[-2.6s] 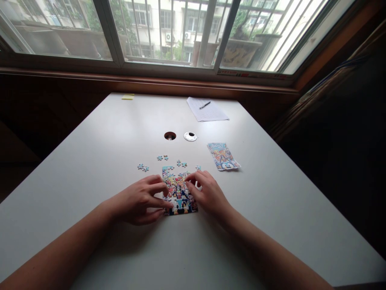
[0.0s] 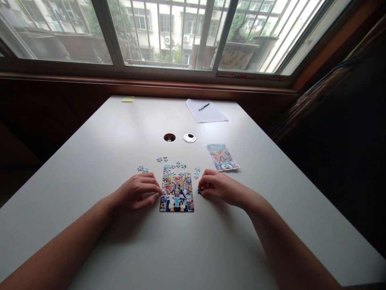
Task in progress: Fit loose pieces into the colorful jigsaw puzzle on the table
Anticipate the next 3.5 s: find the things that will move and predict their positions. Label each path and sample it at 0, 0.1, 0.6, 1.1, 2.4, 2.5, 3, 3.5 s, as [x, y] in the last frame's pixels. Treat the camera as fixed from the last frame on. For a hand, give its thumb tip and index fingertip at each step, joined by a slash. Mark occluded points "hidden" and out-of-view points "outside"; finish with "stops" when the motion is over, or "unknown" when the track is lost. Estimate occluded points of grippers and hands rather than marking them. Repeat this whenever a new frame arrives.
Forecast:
dark blue jigsaw piece: [200, 192] [200, 192] [186, 191] [171, 196] stops
left hand: [158, 195]/[164, 197] [158, 195]/[165, 197] [157, 199]/[166, 201] [157, 200]/[170, 201] [157, 200]/[170, 200] [156, 201]/[170, 199] [157, 203]/[172, 202] [159, 204]/[171, 203]
right hand: [205, 192]/[200, 192] [206, 192]/[201, 191] [187, 190]/[186, 191] [176, 195]/[172, 196] [175, 198]/[176, 196] [177, 197]/[177, 195] [181, 198]/[176, 199] [181, 202]/[174, 201]

